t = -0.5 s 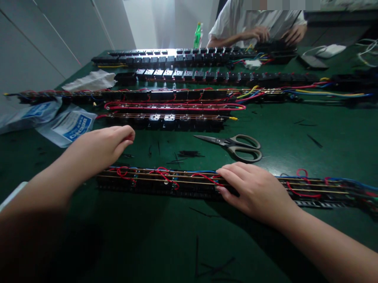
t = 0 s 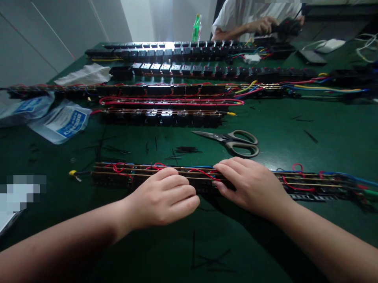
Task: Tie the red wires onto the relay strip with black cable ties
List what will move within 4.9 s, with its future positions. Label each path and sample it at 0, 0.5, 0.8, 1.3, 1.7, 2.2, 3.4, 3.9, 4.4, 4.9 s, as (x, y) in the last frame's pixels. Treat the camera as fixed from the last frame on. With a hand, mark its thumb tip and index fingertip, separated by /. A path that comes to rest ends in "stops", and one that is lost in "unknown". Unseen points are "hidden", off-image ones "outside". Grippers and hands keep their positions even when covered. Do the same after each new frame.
black relay strip with red wire loops: (223, 182) (223, 182) (223, 182) (223, 182) (215, 180) (204, 182) (199, 181) (203, 181) stops
black cable tie: hidden hidden hidden (205, 195) (205, 196) hidden hidden (205, 177) (204, 179) hidden
left hand: (190, 198)/(196, 198) (194, 229)/(198, 228) (196, 230)/(200, 231) (184, 183)/(185, 165) (182, 182)/(182, 168) (171, 181)/(172, 172) (199, 193)/(203, 172) (197, 179)/(200, 181) (196, 178)/(200, 181) (193, 178)/(200, 180)
right hand: (216, 179)/(215, 171) (207, 226)/(201, 220) (208, 226)/(205, 226) (222, 210)/(225, 219) (219, 213)/(224, 222) (217, 213)/(223, 221) (234, 195)/(238, 208) (215, 181)/(217, 188) (205, 190)/(209, 189) (211, 189)/(200, 184)

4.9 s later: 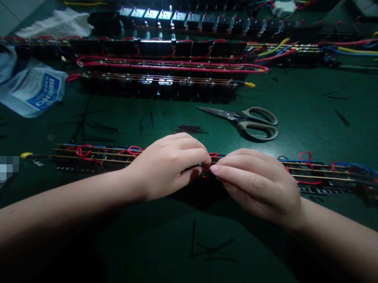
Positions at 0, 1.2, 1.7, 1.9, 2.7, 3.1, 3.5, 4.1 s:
left hand: (198, 164)/(206, 167) (200, 166)/(207, 167) (200, 166)/(204, 169) (200, 165)/(205, 169) (198, 167)/(206, 170) (199, 168)/(206, 172) (199, 168)/(204, 172) (198, 167)/(203, 151)
right hand: (221, 179)/(209, 173) (215, 182)/(212, 183) (209, 184)/(213, 186) (210, 183)/(213, 184) (211, 183)/(210, 182) (209, 187)/(216, 187) (211, 183)/(213, 184) (232, 173)/(239, 182)

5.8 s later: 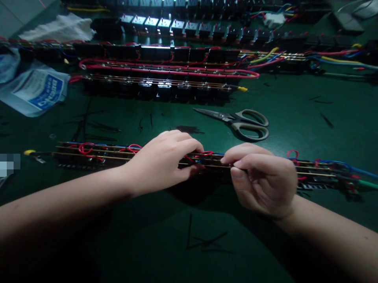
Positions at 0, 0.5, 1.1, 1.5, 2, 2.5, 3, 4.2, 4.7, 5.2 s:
black cable tie: (230, 165) (224, 165) (202, 159) hidden hidden hidden hidden (199, 148) (204, 151) (209, 149)
left hand: (195, 164)/(200, 155) (194, 164)/(201, 155) (199, 163)/(199, 153) (200, 163)/(197, 149) (197, 157)/(204, 147) (186, 141)/(198, 144) (184, 142)/(201, 141) (193, 149)/(203, 143) (198, 153)/(206, 153) (198, 152)/(207, 151)
right hand: (226, 168)/(229, 174) (225, 170)/(230, 177) (208, 170)/(207, 172) (210, 168)/(210, 175) (211, 168)/(208, 174) (211, 168)/(213, 178) (210, 168)/(209, 173) (209, 168)/(209, 173) (210, 159)/(208, 156) (213, 153)/(211, 152)

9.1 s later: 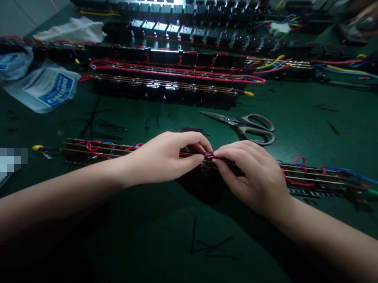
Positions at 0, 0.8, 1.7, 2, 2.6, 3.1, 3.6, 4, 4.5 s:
black cable tie: (211, 156) (212, 156) (212, 155) (212, 155) (214, 154) (216, 153) (211, 148) (209, 147) (207, 149)
left hand: (202, 156)/(213, 154) (203, 156)/(215, 158) (204, 158)/(213, 153) (211, 155)/(212, 156) (209, 157)/(214, 159) (211, 152)/(211, 154) (210, 146)/(210, 147) (209, 145)/(207, 145) (207, 142)/(204, 141)
right hand: (217, 161)/(215, 159) (218, 160)/(217, 163) (220, 160)/(212, 157) (222, 159)/(218, 161) (226, 158)/(218, 159) (220, 159)/(218, 154) (217, 162)/(210, 154) stops

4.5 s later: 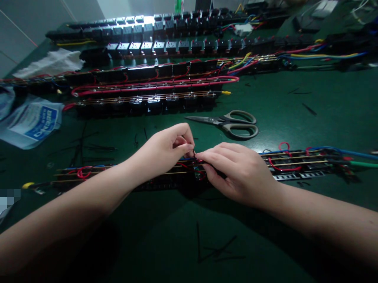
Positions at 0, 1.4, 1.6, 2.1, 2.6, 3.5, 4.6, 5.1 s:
black cable tie: (194, 153) (198, 145) (195, 150) (194, 147) stops
left hand: (194, 147)/(191, 147) (199, 152)/(195, 153) (194, 151)/(194, 152) (195, 149)/(193, 150) (195, 150)/(192, 152) (154, 150)/(150, 155) unknown

